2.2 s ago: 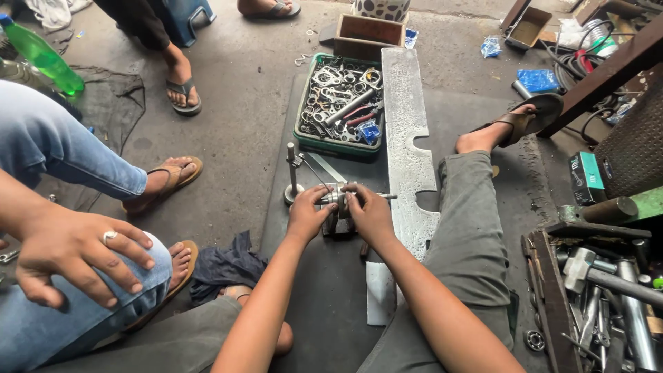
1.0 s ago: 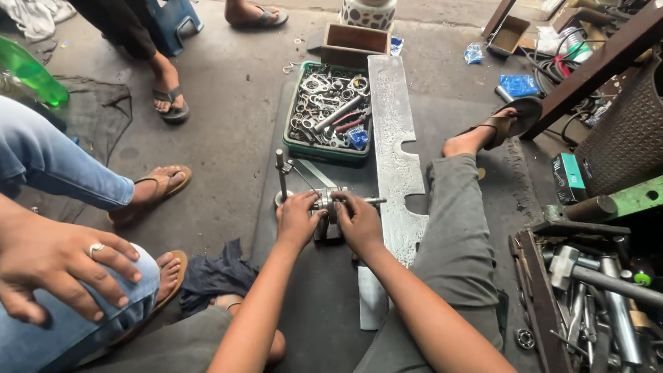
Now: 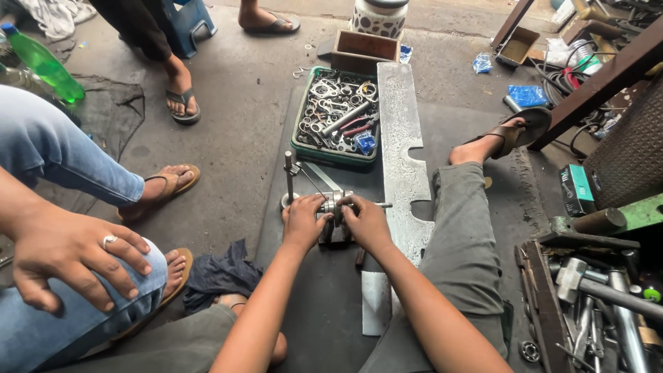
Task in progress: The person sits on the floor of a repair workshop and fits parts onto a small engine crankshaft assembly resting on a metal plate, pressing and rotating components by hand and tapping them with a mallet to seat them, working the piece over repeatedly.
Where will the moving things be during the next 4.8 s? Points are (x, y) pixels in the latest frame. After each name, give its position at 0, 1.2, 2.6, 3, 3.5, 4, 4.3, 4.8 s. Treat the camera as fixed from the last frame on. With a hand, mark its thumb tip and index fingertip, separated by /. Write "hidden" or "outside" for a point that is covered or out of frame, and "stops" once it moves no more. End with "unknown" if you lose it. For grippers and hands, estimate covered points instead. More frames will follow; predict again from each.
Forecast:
left hand: (331, 216)/(324, 198) (333, 215)/(324, 196) (331, 216)/(323, 197) (331, 217)/(323, 198) (333, 217)/(324, 199) (332, 218)/(323, 199) (332, 218)/(322, 201) (334, 215)/(303, 188)

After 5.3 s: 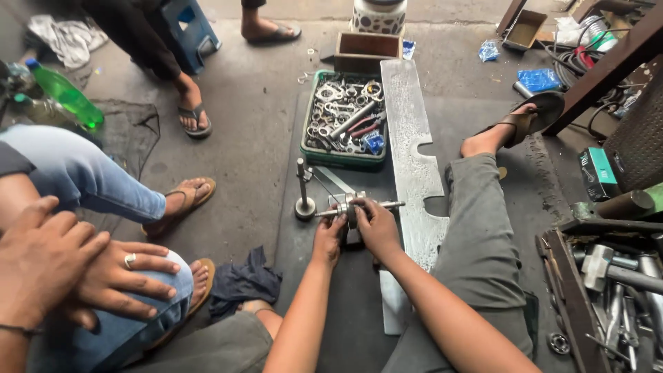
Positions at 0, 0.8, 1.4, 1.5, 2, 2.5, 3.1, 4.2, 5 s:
left hand: (345, 218)/(339, 204) (314, 207)/(312, 204) (340, 228)/(339, 203) (340, 224)/(338, 206) (342, 222)/(339, 208) (341, 221)/(341, 209) (339, 220)/(338, 207) (341, 220)/(341, 205) (351, 227)/(346, 204)

